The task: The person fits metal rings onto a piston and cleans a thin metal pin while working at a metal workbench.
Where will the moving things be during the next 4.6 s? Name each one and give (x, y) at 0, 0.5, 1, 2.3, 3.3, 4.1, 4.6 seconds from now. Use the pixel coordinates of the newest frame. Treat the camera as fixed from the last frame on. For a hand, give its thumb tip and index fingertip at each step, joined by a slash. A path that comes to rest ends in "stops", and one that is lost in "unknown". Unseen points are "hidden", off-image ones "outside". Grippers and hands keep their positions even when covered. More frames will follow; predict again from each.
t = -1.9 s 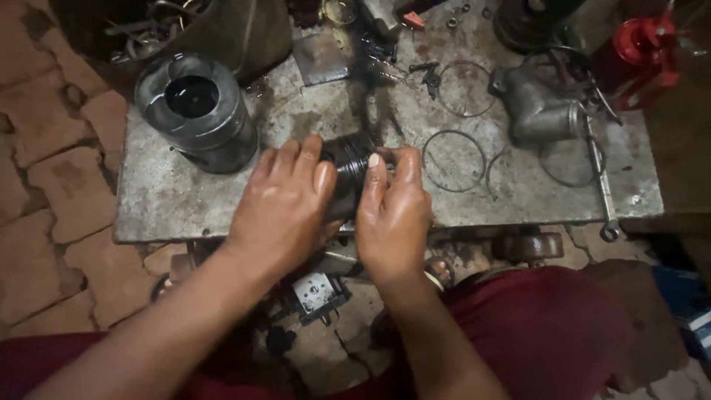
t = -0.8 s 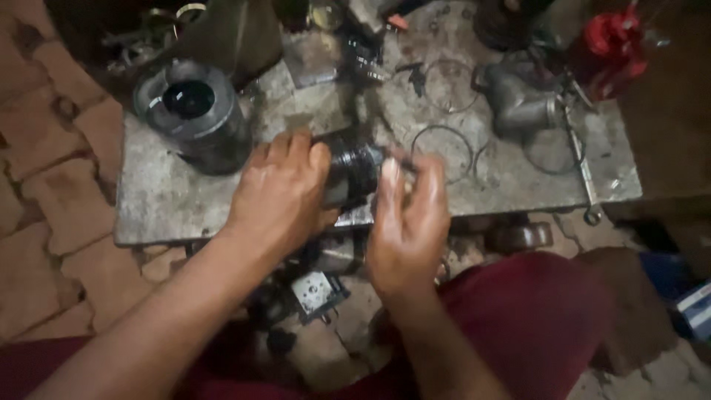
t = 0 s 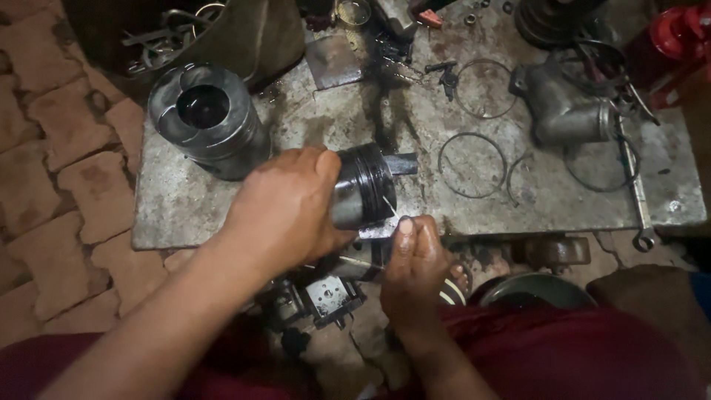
thin curved metal ring piece: (391, 208) (393, 203) (393, 191) (393, 184) (395, 201) (399, 215) (396, 210)
left hand: (349, 233)/(323, 178) (350, 226)/(322, 173) (340, 220)/(319, 164) (349, 220)/(321, 166) (348, 216)/(324, 154) (347, 220)/(326, 155) (344, 221)/(327, 143)
right hand: (407, 223)/(399, 240) (400, 219)/(391, 239) (398, 204)/(388, 225) (392, 213)/(390, 195) (404, 213)/(380, 224) (410, 226)/(390, 248) (403, 227)/(387, 250)

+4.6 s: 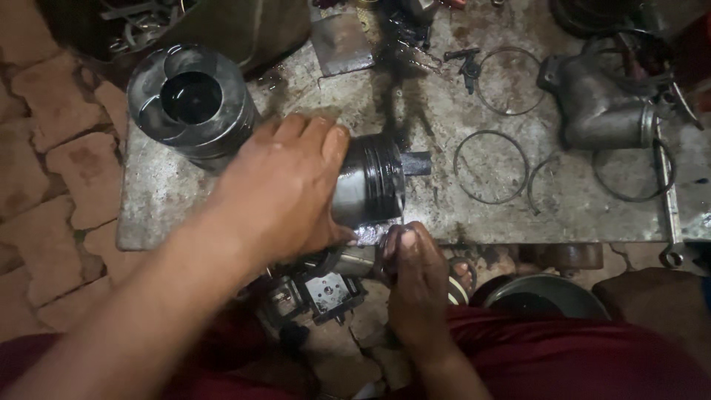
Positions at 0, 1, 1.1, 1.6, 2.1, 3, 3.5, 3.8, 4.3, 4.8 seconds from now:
oily grooved metal piston: (355, 179) (355, 175) (356, 175) (355, 177) (348, 183) (352, 186) (349, 174) (350, 167) (352, 163) (354, 170)
thin curved metal ring piece: (402, 213) (401, 196) (401, 197) (401, 192) (398, 190) (393, 188) (400, 238) (391, 206) (394, 196) (394, 197)
left hand: (344, 226)/(327, 138) (335, 209)/(325, 148) (334, 206)/(324, 151) (334, 217)/(330, 143) (331, 227)/(330, 142) (331, 228)/(330, 143) (332, 219)/(327, 134) (335, 220)/(329, 131) (342, 204)/(324, 138) (334, 216)/(321, 148)
right hand: (409, 234)/(389, 257) (405, 213)/(385, 238) (404, 213)/(389, 241) (406, 200)/(384, 235) (404, 212)/(382, 240) (398, 205)/(376, 230) (406, 254)/(386, 272) (393, 231)/(377, 255) (398, 216)/(380, 237) (399, 217)/(375, 236)

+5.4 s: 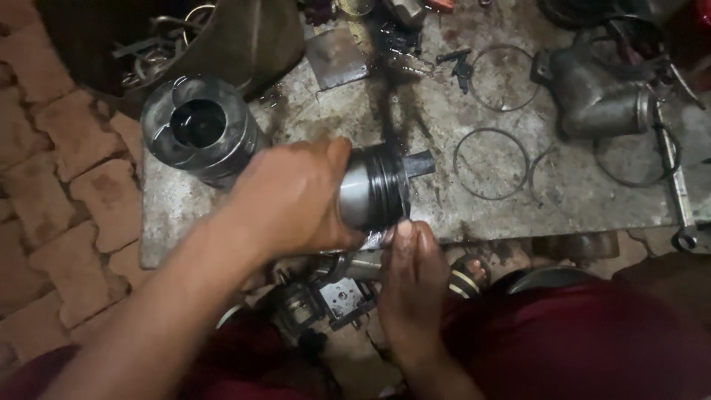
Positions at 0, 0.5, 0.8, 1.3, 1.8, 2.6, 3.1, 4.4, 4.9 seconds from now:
thin curved metal ring piece: (404, 211) (405, 217) (403, 206) (406, 223) (401, 195) (399, 221) (397, 213) (405, 204) (407, 227)
left hand: (348, 231)/(331, 155) (336, 216)/(350, 138) (332, 218)/(359, 146) (343, 220)/(349, 141) (343, 223)/(354, 138) (329, 215)/(356, 149) (335, 210)/(349, 142) (332, 202)/(352, 144) (332, 205)/(352, 143)
right hand: (405, 227)/(389, 248) (411, 234)/(395, 252) (405, 223)/(388, 244) (408, 244)/(390, 261) (405, 215)/(384, 230) (400, 237)/(376, 236) (395, 238)/(405, 210) (402, 224)/(385, 224) (408, 248)/(395, 245)

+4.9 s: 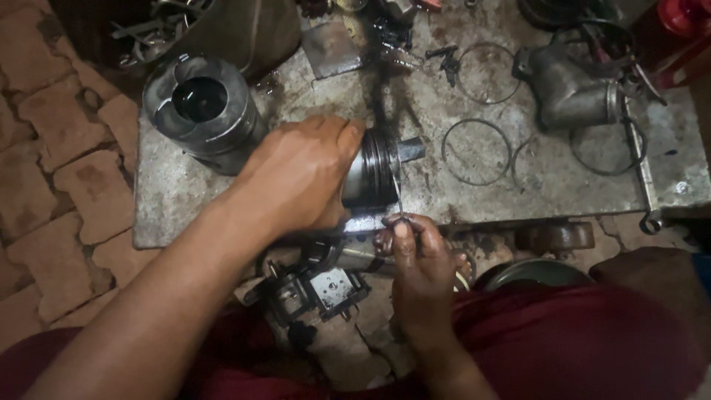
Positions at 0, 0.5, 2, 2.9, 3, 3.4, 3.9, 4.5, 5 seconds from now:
oily grooved metal piston: (358, 169) (353, 171) (359, 174) (360, 176) (357, 177) (357, 173) (359, 185) (363, 190) (359, 197)
left hand: (331, 185)/(351, 125) (330, 190)/(342, 136) (332, 193)/(355, 137) (338, 199)/(360, 130) (341, 203)/(360, 129) (341, 186)/(358, 133) (323, 203)/(360, 143) (338, 225)/(369, 148) (343, 219)/(366, 158)
right hand: (401, 226)/(389, 225) (392, 223)/(375, 229) (391, 214)/(378, 215) (389, 231)/(375, 236) (389, 233)/(374, 236) (390, 218)/(372, 218) (389, 219)/(373, 222) (390, 219)/(373, 227) (390, 219)/(374, 231)

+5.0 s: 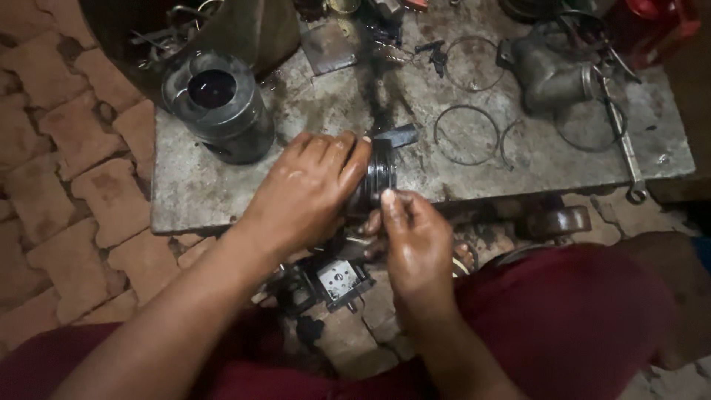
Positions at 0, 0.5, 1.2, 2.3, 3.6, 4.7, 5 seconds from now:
oily grooved metal piston: (357, 177) (353, 179) (353, 172) (353, 168) (349, 158) stops
thin curved metal ring piece: (391, 183) (388, 187) (389, 186) (389, 195) (391, 202) (387, 178) (386, 174)
left hand: (344, 199)/(362, 139) (336, 195)/(356, 139) (339, 196)/(353, 133) (331, 203)/(352, 127) (329, 196)/(343, 117) (328, 187)/(347, 114) (331, 189)/(350, 116)
right hand: (386, 196)/(372, 209) (384, 202)/(372, 215) (388, 201)/(377, 205) (385, 210)/(372, 210) (389, 222)/(378, 218) (383, 196)/(373, 194) (382, 191)/(372, 191)

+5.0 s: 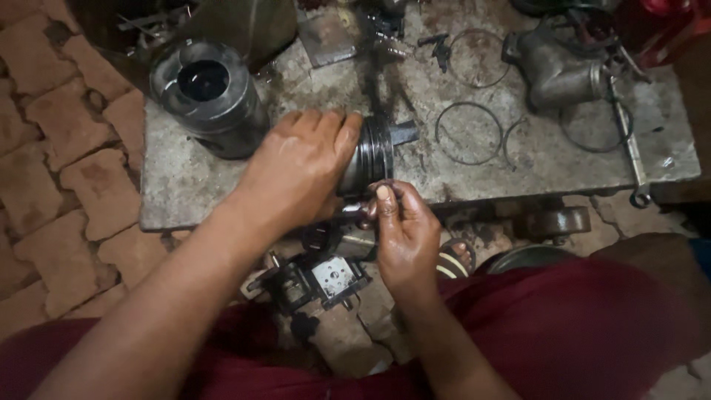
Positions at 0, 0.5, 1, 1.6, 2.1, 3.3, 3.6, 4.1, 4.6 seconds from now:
oily grooved metal piston: (353, 154) (350, 158) (352, 160) (353, 170) (350, 164) stops
left hand: (329, 188)/(351, 115) (330, 197)/(351, 115) (328, 201)/(350, 120) (332, 192)/(355, 135) (331, 205)/(351, 122) (333, 197)/(349, 121) (333, 196)/(351, 122) (333, 181)/(352, 123) (330, 183)/(350, 123)
right hand: (381, 192)/(371, 192) (379, 189)/(369, 197) (380, 196)/(368, 201) (378, 203)/(368, 213) (376, 206)/(367, 208) (374, 193)/(364, 201) (376, 194)/(370, 195) (379, 180)/(370, 193) (379, 194)/(373, 209)

